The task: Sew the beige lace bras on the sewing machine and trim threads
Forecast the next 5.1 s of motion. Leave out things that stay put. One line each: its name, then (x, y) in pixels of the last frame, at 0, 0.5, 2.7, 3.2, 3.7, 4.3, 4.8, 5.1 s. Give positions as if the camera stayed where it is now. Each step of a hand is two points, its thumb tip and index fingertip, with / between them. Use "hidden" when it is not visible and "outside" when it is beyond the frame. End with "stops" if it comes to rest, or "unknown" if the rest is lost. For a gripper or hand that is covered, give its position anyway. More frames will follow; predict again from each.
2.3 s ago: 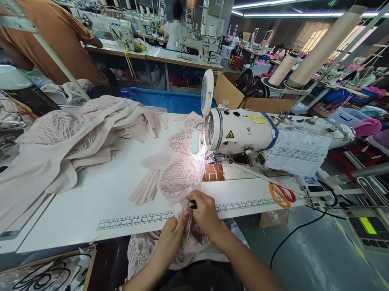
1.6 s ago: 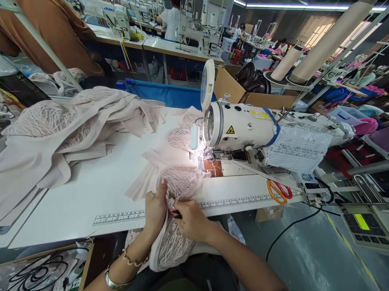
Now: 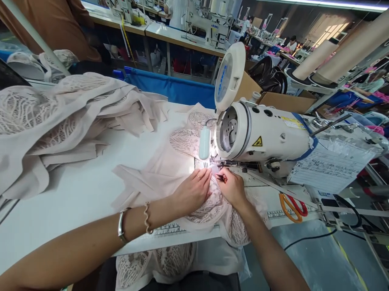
beige lace bra: (216, 206) (214, 207) (209, 196) (210, 197) (209, 190) (209, 184) stops
black thread snips: (221, 178) (215, 179) (217, 179) (226, 194) (222, 184) (223, 182) (230, 183) (231, 193)
left hand: (212, 188)/(212, 174) (215, 188)/(211, 181) (207, 186)/(205, 181) unknown
right hand: (218, 175)/(219, 180) (216, 173)/(213, 174) (222, 176)/(214, 176) (226, 191)/(220, 186) (228, 184)/(213, 169) (225, 178)/(211, 171) (224, 182)/(222, 176) (235, 184)/(220, 179)

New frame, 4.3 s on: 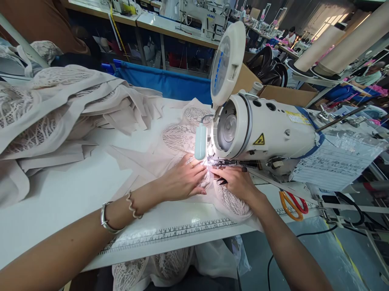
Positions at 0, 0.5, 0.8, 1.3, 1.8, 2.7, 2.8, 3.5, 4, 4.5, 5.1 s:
beige lace bra: (207, 184) (207, 182) (208, 183) (209, 178) (208, 175) (213, 176) stops
beige lace bra: (185, 128) (185, 128) (185, 128) (185, 128) (185, 128) (118, 106) (111, 105) (66, 82) outside hidden hidden
black thread snips: (222, 181) (228, 182) (230, 193) (228, 188) (225, 179) (188, 211) (174, 195) (172, 159) (185, 244) outside (236, 272)
left hand: (208, 191)/(207, 176) (210, 193)/(209, 175) (212, 193)/(210, 175) (210, 190)/(210, 174) (209, 180)/(207, 167) (73, 77)/(114, 79) (56, 74)/(104, 75) outside/(28, 36) outside/(150, 265) outside (152, 288)/(139, 290)
right hand: (224, 177)/(209, 170) (222, 181)/(220, 175) (234, 183)/(219, 179) (232, 178)/(215, 177) (230, 175)/(214, 171) (178, 202)/(176, 221) (175, 175)/(170, 203) (175, 144)/(169, 162) (168, 256)/(172, 260) outside (220, 287)/(234, 285)

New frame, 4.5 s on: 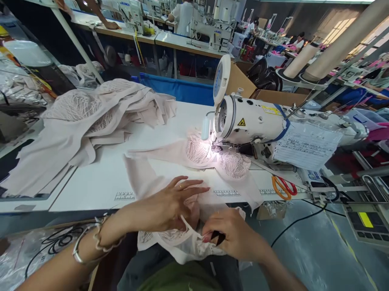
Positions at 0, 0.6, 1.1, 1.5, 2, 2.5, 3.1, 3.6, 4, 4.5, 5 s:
beige lace bra: (182, 230) (183, 250) (178, 257) (208, 242) (203, 233) (200, 227) (202, 225) (202, 237) (210, 234) (212, 232) (211, 229)
black thread snips: (218, 237) (227, 210) (217, 229) (235, 234) (224, 232) (250, 225) (244, 216) (230, 227) (232, 230) (236, 220) (232, 221)
left hand: (187, 220)/(189, 228) (174, 205)/(165, 215) (188, 201)/(179, 212) (212, 244)/(211, 229) (201, 220)/(201, 223) (182, 211)/(181, 212) (182, 208)/(182, 209) (206, 243)/(207, 225) (211, 226)/(203, 236) (210, 226)/(202, 236) (217, 227)/(211, 222)
right hand: (207, 233)/(202, 242) (215, 212)/(226, 223) (213, 249)/(207, 242) (219, 233)/(223, 243) (217, 222)/(211, 227) (233, 220)/(234, 226) (231, 208)/(230, 212) (217, 228)/(220, 234) (214, 234)/(218, 228) (220, 216)/(225, 221) (216, 217)/(223, 216)

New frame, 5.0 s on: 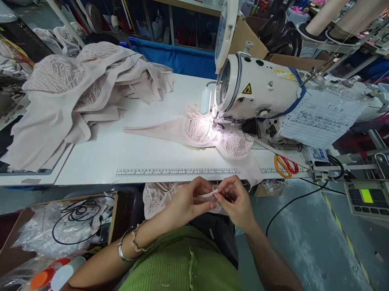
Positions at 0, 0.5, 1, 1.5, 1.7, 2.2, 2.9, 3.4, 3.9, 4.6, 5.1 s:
beige lace bra: (208, 201) (205, 204) (204, 205) (197, 205) (239, 228) (181, 212) (190, 198) (179, 181) stops
black thread snips: (230, 196) (227, 195) (224, 194) (221, 207) (268, 230) (234, 199) (213, 201) (222, 165) (229, 139) (227, 139) (224, 142)
left hand: (215, 200)/(209, 196) (213, 194)/(213, 198) (212, 196)/(212, 203) (206, 187)/(208, 190) (200, 184)/(213, 180) (151, 207)/(150, 218) (201, 183)/(203, 185) (207, 143)/(206, 146) (203, 139)/(212, 136) (201, 136)/(210, 135) (201, 130)/(207, 134)
right hand: (215, 191)/(221, 191) (224, 187)/(217, 194) (210, 191)/(211, 191) (210, 213)/(219, 217) (248, 242)/(256, 237) (216, 203)/(224, 208) (208, 187)/(210, 191) unknown

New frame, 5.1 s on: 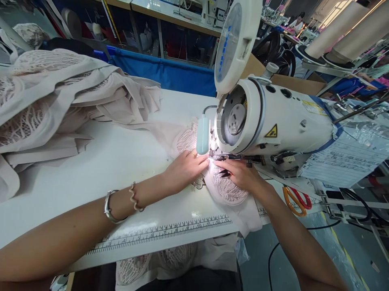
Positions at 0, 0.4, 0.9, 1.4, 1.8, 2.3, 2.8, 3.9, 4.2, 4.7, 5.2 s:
beige lace bra: (209, 166) (209, 167) (210, 169) (212, 170) (207, 174) (202, 174) (200, 178) (195, 164) (193, 162) (194, 162) (190, 160)
black thread snips: (224, 173) (222, 174) (227, 163) (225, 168) (223, 176) (220, 175) (227, 179) (223, 180) stops
left hand: (196, 162)/(203, 165) (198, 158)/(205, 162) (208, 181)/(210, 167) (203, 177)/(211, 166) (198, 168)/(210, 162) (197, 159)/(207, 160) (206, 173)/(206, 182) (199, 167)/(206, 169) (204, 168)/(207, 171) (206, 169)/(200, 174) (207, 175)/(210, 177)
right hand: (231, 170)/(213, 163) (227, 170)/(216, 167) (225, 163)/(225, 160) (226, 166)/(222, 164) (229, 171)/(213, 163) (227, 171)/(213, 162) (230, 172)/(218, 173) (225, 170)/(212, 171) (224, 170)/(213, 173) stops

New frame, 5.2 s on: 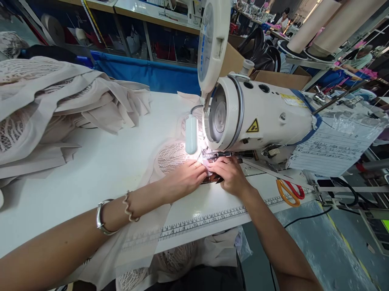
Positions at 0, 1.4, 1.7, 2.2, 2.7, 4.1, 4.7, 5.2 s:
beige lace bra: (181, 160) (166, 140) (162, 140) stops
beige lace bra: (27, 93) (27, 93) (27, 93) hidden hidden (182, 246) (175, 249) (194, 234)
black thread snips: (218, 179) (220, 175) (229, 191) (228, 207) (213, 276) (190, 207) (190, 222) (222, 212)
left hand: (201, 174)/(204, 175) (188, 154)/(193, 149) (126, 136)/(103, 110) unknown
right hand: (218, 169)/(208, 173) (224, 169)/(211, 173) (229, 187)/(214, 188) (221, 198)/(211, 201) outside (181, 211)/(185, 224) (191, 222)/(194, 228) (221, 213)/(221, 218)

